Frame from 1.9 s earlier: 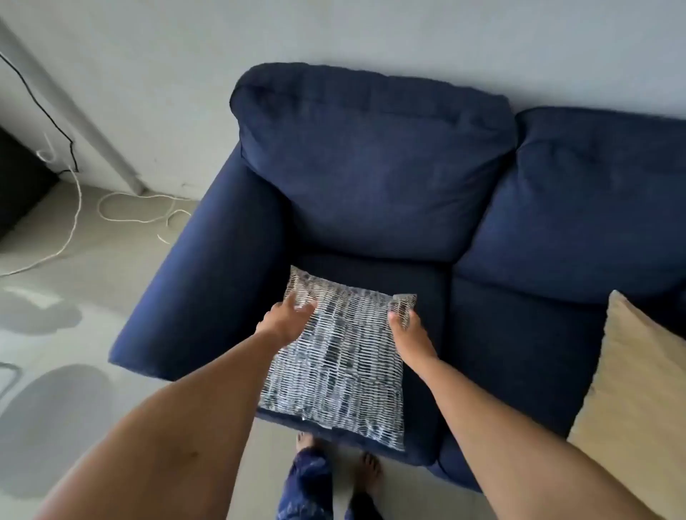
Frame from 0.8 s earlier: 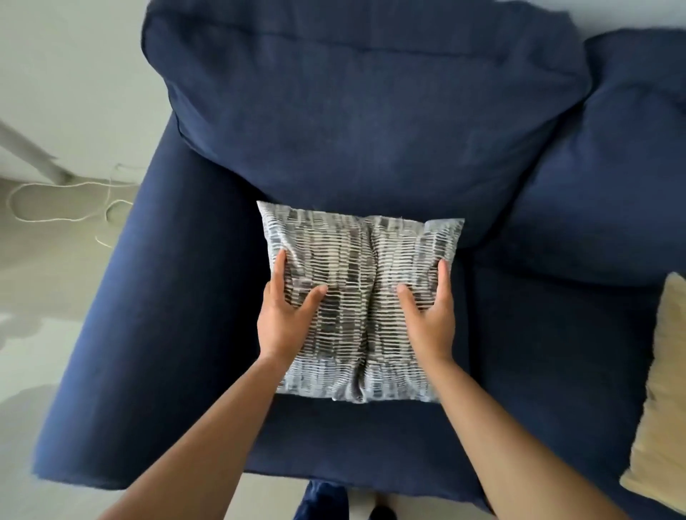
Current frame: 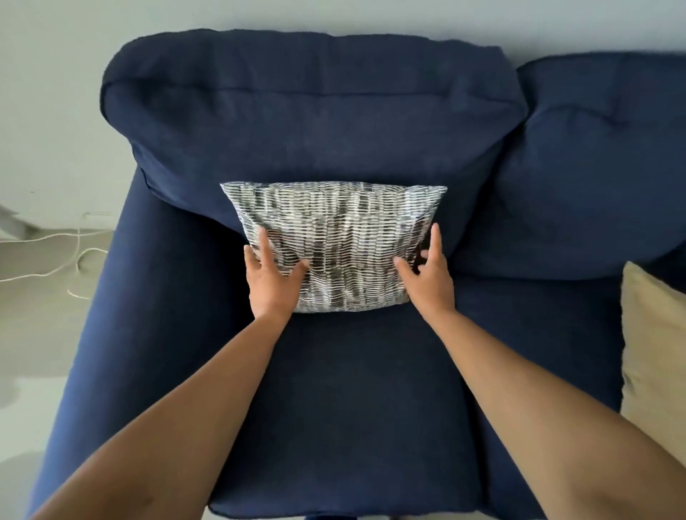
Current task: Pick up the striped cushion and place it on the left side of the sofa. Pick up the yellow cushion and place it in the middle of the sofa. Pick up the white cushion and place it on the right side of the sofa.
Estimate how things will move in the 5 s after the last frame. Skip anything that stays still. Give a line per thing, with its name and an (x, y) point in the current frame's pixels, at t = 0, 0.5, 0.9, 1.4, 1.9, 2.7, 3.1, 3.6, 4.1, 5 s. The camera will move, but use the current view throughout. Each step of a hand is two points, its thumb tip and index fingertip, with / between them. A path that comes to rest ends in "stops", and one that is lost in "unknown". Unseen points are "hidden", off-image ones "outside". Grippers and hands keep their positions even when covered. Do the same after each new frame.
black and white striped cushion: (338, 244) (321, 254) (321, 254) (321, 254) (321, 254) (321, 254) (321, 254) (321, 254) (321, 254) hidden
yellow cushion: (658, 359) (658, 359) (658, 359) (658, 359) outside (679, 357) (609, 268) (592, 276) stops
left hand: (306, 258)/(261, 228) (463, 305)/(449, 290) outside/(666, 386) outside outside outside/(680, 297) (650, 289)/(598, 257) outside/(685, 239) outside outside
right hand: (396, 258)/(436, 225) (549, 328)/(546, 311) outside outside outside outside outside outside outside outside

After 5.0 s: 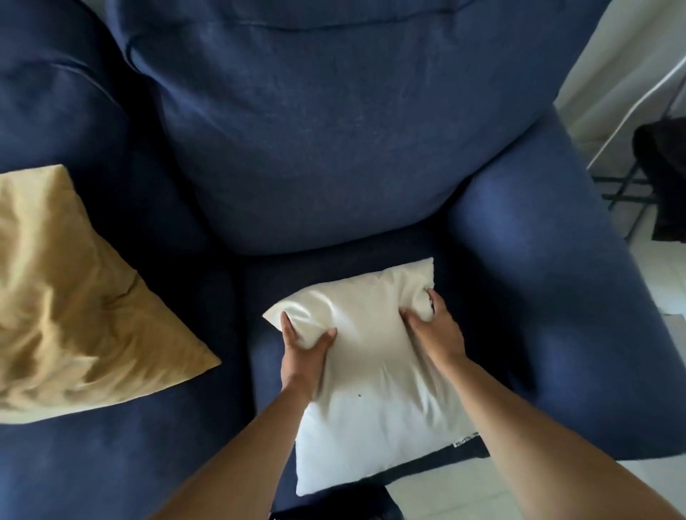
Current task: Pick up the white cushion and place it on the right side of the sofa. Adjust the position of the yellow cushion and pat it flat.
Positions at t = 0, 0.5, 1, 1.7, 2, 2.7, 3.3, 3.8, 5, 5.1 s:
white cushion: (373, 373) (347, 226) (342, 224) (370, 207) (368, 207) (374, 198) (362, 204) (357, 208) (365, 220) (365, 220)
left hand: (333, 327)/(281, 309) (308, 242)/(236, 200) (240, 174)/(206, 160) (239, 165)/(223, 154) (234, 160)/(245, 158) (299, 154)/(261, 121) (336, 188)/(313, 154) (275, 195)/(246, 168) outside outside
right hand: (402, 307)/(427, 288) (417, 229)/(442, 203) (446, 178)/(476, 163) (474, 131)/(472, 130) (470, 113)/(466, 104) (432, 131)/(440, 92) (389, 169)/(398, 127) (421, 154)/(435, 113) outside/(9, 225) outside/(17, 217)

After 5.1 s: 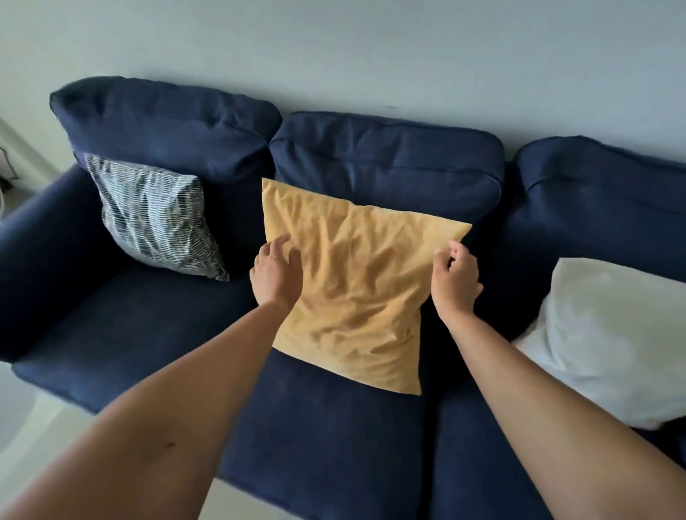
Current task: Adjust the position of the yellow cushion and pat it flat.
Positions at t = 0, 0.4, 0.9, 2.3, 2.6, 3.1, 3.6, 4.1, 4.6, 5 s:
yellow cushion: (356, 283) (356, 283) (354, 288) (351, 266) (357, 258) (358, 258) (355, 258) (355, 259) (351, 273) (351, 273)
left hand: (293, 249)/(287, 237) (296, 208)/(267, 196) (294, 196)/(281, 187) (324, 235)/(328, 211) (303, 204)/(298, 182) (308, 207)/(305, 184) (314, 219)/(312, 193) (300, 198)/(298, 175) (254, 213)/(254, 189) (168, 215)/(175, 202)
right hand: (444, 249)/(450, 242) (428, 228)/(463, 219) (424, 232)/(440, 219) (337, 236)/(341, 209) (399, 221)/(422, 203) (371, 249)/(390, 226) (367, 223)/(395, 205) (400, 221)/(424, 206) (351, 223)/(367, 209) (242, 211)/(243, 208)

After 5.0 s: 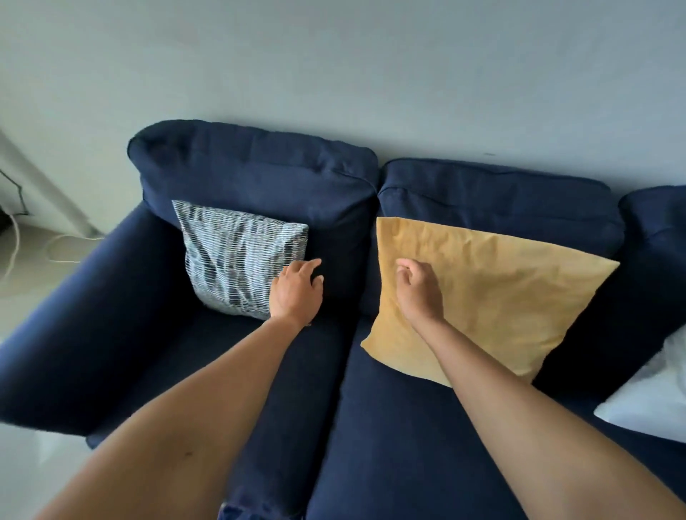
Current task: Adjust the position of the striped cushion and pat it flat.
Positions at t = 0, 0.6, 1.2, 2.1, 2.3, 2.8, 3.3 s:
black and white striped cushion: (238, 261) (238, 261) (245, 257) (249, 258) (248, 257) (256, 258) (257, 259)
left hand: (318, 274)/(316, 258) (177, 224)/(167, 208) (195, 216)/(182, 203) (186, 216)/(170, 192) (186, 209)/(163, 191) (209, 221)/(201, 204) (215, 228)/(212, 209)
right hand: (403, 268)/(395, 264) (281, 238)/(299, 229) (276, 231)/(299, 219) (297, 235)/(312, 222) (297, 232)/(316, 221) (284, 232)/(301, 216) (288, 233)/(303, 215)

